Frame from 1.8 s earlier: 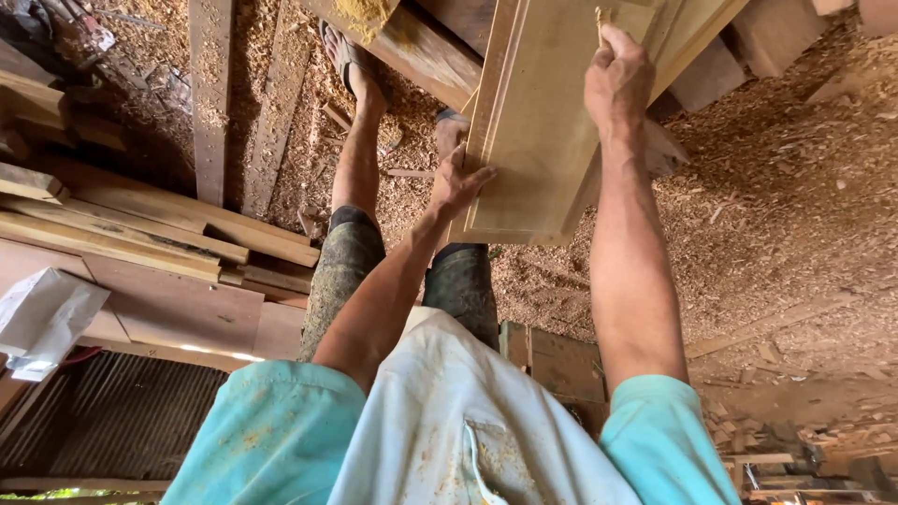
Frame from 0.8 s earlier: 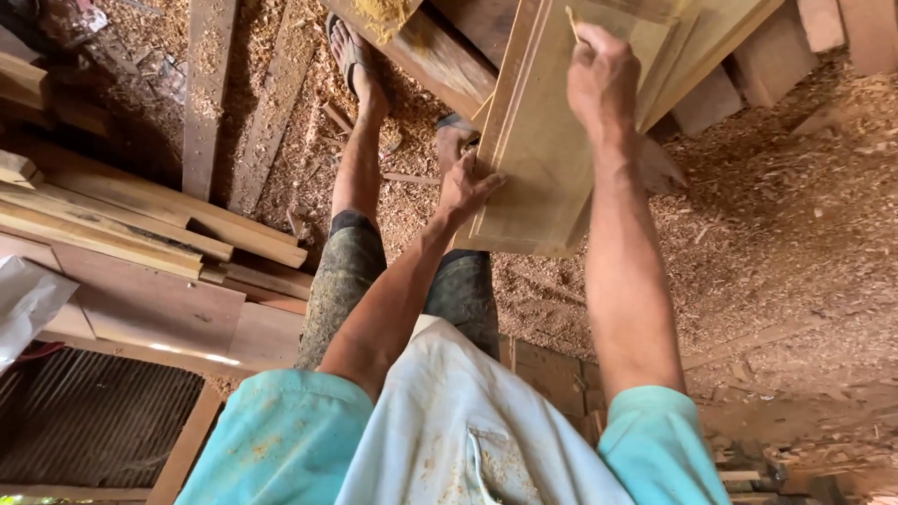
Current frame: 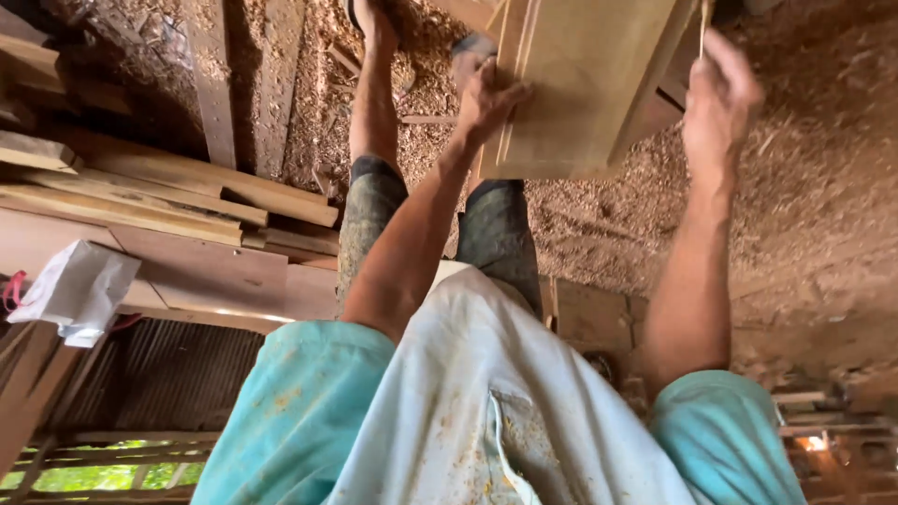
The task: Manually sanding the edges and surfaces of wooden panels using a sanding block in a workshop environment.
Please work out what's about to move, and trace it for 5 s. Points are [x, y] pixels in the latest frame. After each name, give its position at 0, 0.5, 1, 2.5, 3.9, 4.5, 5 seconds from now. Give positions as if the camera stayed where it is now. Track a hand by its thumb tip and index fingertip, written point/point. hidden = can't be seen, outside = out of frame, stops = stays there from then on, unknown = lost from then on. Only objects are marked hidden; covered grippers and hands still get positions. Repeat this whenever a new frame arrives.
light wooden raised panel: [582, 63] [554, 89] [558, 58] outside [596, 16] [592, 18] [589, 19]
thin wooden applicator stick: [703, 25] [586, 178] [620, 217] [568, 218] [598, 126] [600, 108] [611, 107]
left hand: [528, 82]/[507, 88] [516, 75]/[496, 50] [531, 46]/[515, 54] outside [500, 33]/outside [502, 32]/outside [502, 33]/outside
right hand: [697, 66]/[696, 31] [584, 194]/[590, 177] [606, 226]/[623, 215] [557, 225]/[568, 216] [588, 150]/[599, 131] [590, 134]/[601, 117] [599, 131]/[609, 114]

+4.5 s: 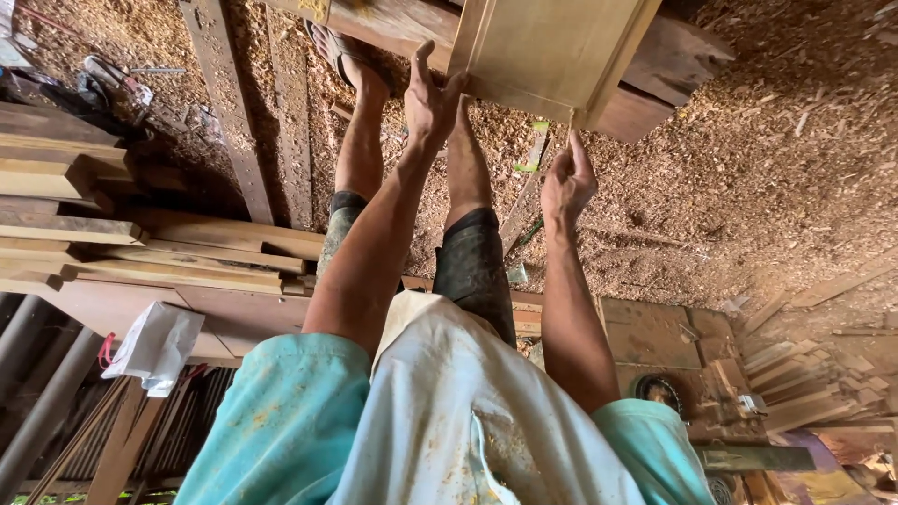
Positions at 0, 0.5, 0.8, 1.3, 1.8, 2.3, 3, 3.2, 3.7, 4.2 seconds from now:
light wooden raised panel: [550, 42] [549, 43] [548, 44] [546, 45] [551, 48] [546, 52] [551, 29] [507, 32] [593, 3] [575, 9]
thin wooden applicator stick: [571, 123] [582, 121] [574, 126] [569, 124] [522, 114] [502, 115] [581, 174] [597, 177] [572, 190] [590, 204]
left hand: [461, 72]/[427, 44] [462, 73]/[428, 45] [461, 71]/[427, 46] [463, 72]/[426, 45] [463, 74]/[426, 46] [459, 74]/[428, 47] [462, 90]/[454, 69] [428, 124]/[412, 102] [494, 146]/[518, 143] [475, 130]/[497, 110]
right hand: [567, 151]/[574, 132] [575, 146]/[582, 128] [567, 148]/[572, 129] [569, 154]/[574, 132] [520, 141]/[526, 120] [509, 139]/[510, 116] [569, 195]/[583, 178] [586, 195]/[603, 178] [567, 203]/[577, 189] [582, 214]/[597, 199]

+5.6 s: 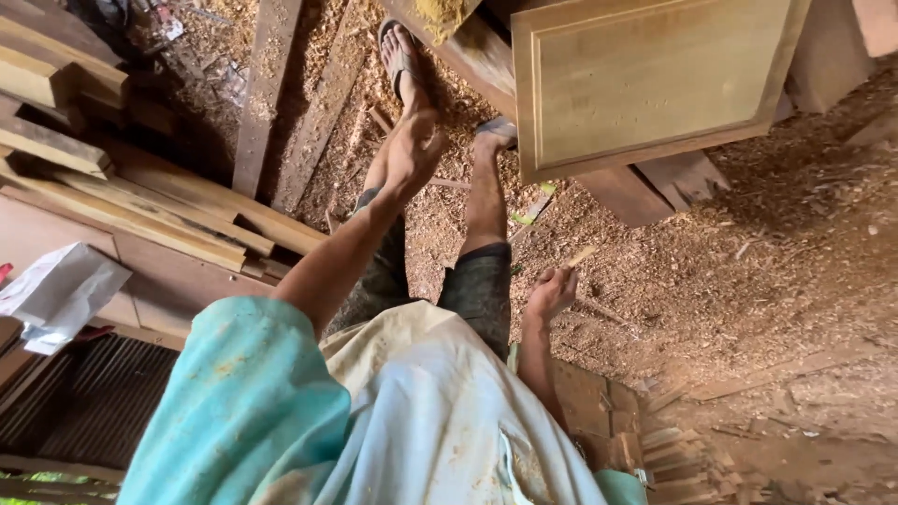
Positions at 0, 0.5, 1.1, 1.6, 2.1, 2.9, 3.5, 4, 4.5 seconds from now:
light wooden raised panel: [655, 77] [684, 87] outside outside outside stops
thin wooden applicator stick: [579, 257] [564, 264] [546, 258] [562, 254] [537, 218] [605, 18] outside outside outside
small board with yellow putty: [445, 14] [445, 14] [445, 14] [445, 14] [445, 14] [549, 4] [528, 30] stops
left hand: [459, 141]/[445, 118] [601, 109]/[590, 91] [569, 93]/[556, 77] outside outside [516, 94]/[487, 28] [406, 233]/[369, 215] [392, 235]/[361, 224] [384, 233]/[357, 222]
right hand: [567, 266]/[558, 268] [553, 271]/[546, 270] [531, 263]/[537, 262] [548, 263]/[538, 257] [528, 229]/[518, 224] [593, 49]/[610, 15] outside outside outside

